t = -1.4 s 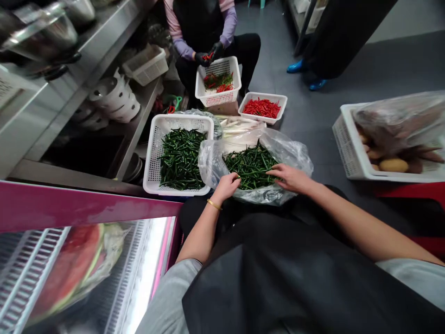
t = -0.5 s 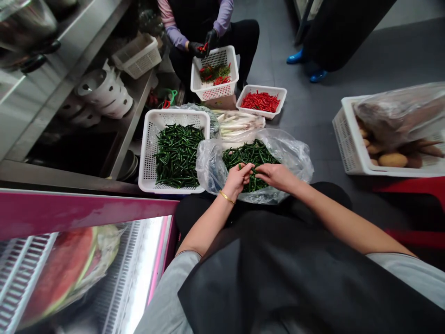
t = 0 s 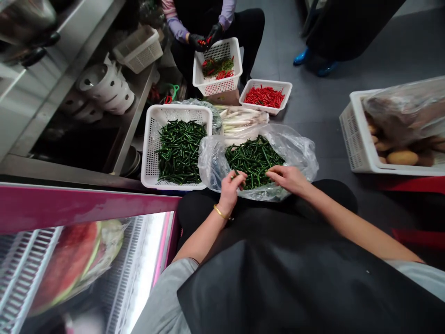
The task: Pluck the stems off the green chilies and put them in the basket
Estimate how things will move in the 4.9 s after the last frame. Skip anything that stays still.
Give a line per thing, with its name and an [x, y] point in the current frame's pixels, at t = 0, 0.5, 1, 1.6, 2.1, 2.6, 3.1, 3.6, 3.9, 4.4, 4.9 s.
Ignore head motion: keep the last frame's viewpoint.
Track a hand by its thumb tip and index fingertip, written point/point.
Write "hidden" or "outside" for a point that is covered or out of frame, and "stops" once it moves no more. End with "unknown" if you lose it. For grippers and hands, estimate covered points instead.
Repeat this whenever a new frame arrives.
handful of green chilies: [235, 174] [246, 181] [226, 177] [237, 169] [236, 165] [236, 172] [226, 167] [242, 167] [245, 168] [230, 160] [239, 161]
left hand: [242, 176]/[243, 180] [255, 175]/[254, 179] [229, 171]/[227, 174] [246, 167]/[244, 169] [251, 166]/[249, 166] [250, 170]/[244, 175] [238, 167]/[237, 166] [253, 171]/[250, 170] [256, 179]/[248, 178] [237, 165]/[234, 167] [248, 166]/[247, 164]
right hand: [263, 175]/[265, 180] [256, 187]/[261, 192] [257, 168]/[259, 169] [260, 178]/[265, 178] [257, 155]/[259, 157] [248, 157]/[249, 159] [253, 165]/[252, 165] [253, 166]/[254, 169] [252, 174]/[258, 176] [246, 167]/[250, 165] [247, 160]/[248, 161]

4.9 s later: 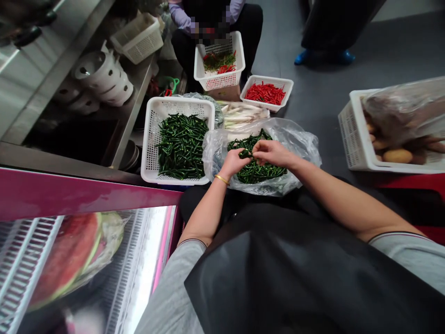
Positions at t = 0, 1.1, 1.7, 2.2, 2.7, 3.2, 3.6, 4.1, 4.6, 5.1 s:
handful of green chilies: [244, 155] [231, 157] [239, 152] [230, 153] [230, 164] hidden hidden hidden hidden hidden
handful of green chilies: hidden hidden hidden hidden hidden hidden hidden [240, 160] [261, 150] [249, 151]
left hand: [254, 160]/[252, 158] [245, 162]/[239, 162] [253, 158]/[247, 157] [242, 154]/[238, 154] [234, 152]/[235, 153] [180, 117]/[166, 110] [267, 174]/[270, 174] [251, 155]/[250, 156] [270, 146]/[268, 150] [255, 176]/[253, 179]
right hand: [253, 153]/[254, 155] [252, 168]/[255, 165] [252, 151]/[253, 152] [248, 159]/[247, 161] [262, 165]/[267, 165] [267, 168]/[268, 169] [268, 167]/[268, 171] [273, 158]/[277, 159] [267, 165]/[270, 168] [270, 155]/[269, 155]

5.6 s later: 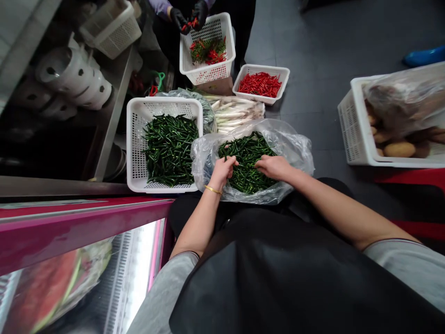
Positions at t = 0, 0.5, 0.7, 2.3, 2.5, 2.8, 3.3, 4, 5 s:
handful of green chilies: [228, 161] [248, 159] [230, 169] [249, 176] [227, 156] [228, 172] [252, 186] [238, 163] [220, 177]
left hand: [239, 157]/[238, 165] [255, 161]/[250, 165] [243, 158]/[236, 165] [248, 155]/[248, 167] [232, 140]/[231, 150] [236, 161]/[234, 160] [267, 195]/[257, 194] [252, 169]/[248, 165] [222, 167]/[224, 171]
right hand: [259, 168]/[258, 167] [259, 158]/[264, 157] [252, 171]/[261, 170] [252, 154]/[253, 161] [258, 153]/[257, 156] [255, 171]/[264, 175] [255, 181]/[261, 186] [254, 152]/[254, 155] [253, 163]/[253, 162]

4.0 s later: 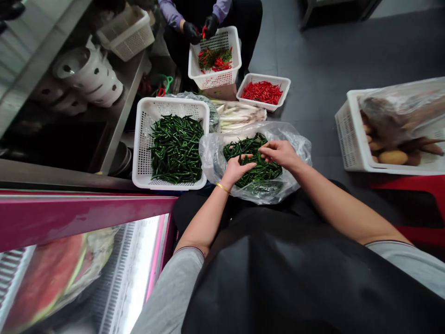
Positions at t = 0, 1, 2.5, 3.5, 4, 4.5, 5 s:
handful of green chilies: [244, 161] [227, 172] [242, 178] [241, 171] [239, 179] [228, 169] [230, 177]
left hand: [257, 166]/[253, 162] [229, 163]/[230, 167] [256, 183]/[252, 181] [250, 170]/[246, 169] [248, 179]/[245, 177] [239, 166]/[237, 166] [234, 168]/[232, 172]
right hand: [259, 151]/[258, 153] [257, 162]/[257, 161] [249, 170]/[248, 170] [252, 170]/[255, 166] [248, 181]/[250, 182] [246, 169]/[249, 168] [248, 163]/[251, 161]

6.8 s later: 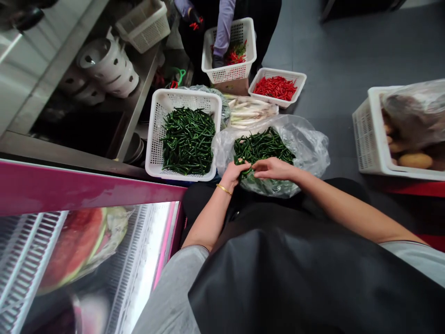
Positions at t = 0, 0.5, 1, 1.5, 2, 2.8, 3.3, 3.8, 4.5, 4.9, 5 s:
handful of green chilies: [243, 168] [237, 161] [247, 166] [250, 176] [235, 167] [235, 165] [244, 167] [242, 168] [248, 169] [244, 172] [244, 172]
left hand: [255, 169]/[250, 169] [250, 162]/[246, 163] [259, 165]/[255, 166] [261, 176]/[258, 177] [241, 160]/[239, 162] [247, 163]/[245, 165] [251, 162]/[251, 162] [252, 164]/[250, 165] [256, 165]/[255, 166] [251, 166]/[251, 167] [251, 166]/[252, 166]
right hand: [255, 170]/[255, 170] [256, 162]/[260, 164] [257, 170]/[260, 175] [256, 165]/[262, 171] [256, 154]/[258, 155] [245, 155]/[251, 161] [263, 160]/[267, 162] [256, 179]/[260, 184] [257, 173]/[261, 172] [261, 154]/[264, 153] [265, 146]/[267, 147]

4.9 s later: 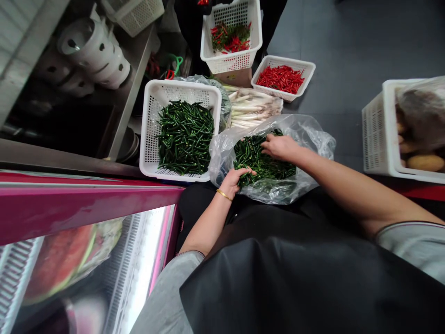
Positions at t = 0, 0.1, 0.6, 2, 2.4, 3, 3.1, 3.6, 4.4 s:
handful of green chilies: [244, 176] [244, 176] [245, 171] [192, 141] hidden hidden hidden hidden hidden
left hand: [251, 170]/[251, 171] [252, 170]/[252, 170] [254, 168]/[254, 166] [202, 134]/[200, 128] [163, 101]/[161, 103] [268, 210]/[263, 206] [270, 205]/[268, 204] [266, 163]/[266, 165] [254, 167]/[255, 170]
right hand: [263, 156]/[266, 155] [267, 147]/[269, 148] [259, 173]/[261, 178] [271, 163]/[273, 166] [274, 168]/[274, 170] [284, 187]/[282, 187] [282, 167]/[282, 167] [280, 160]/[280, 156] [279, 160]/[274, 159]

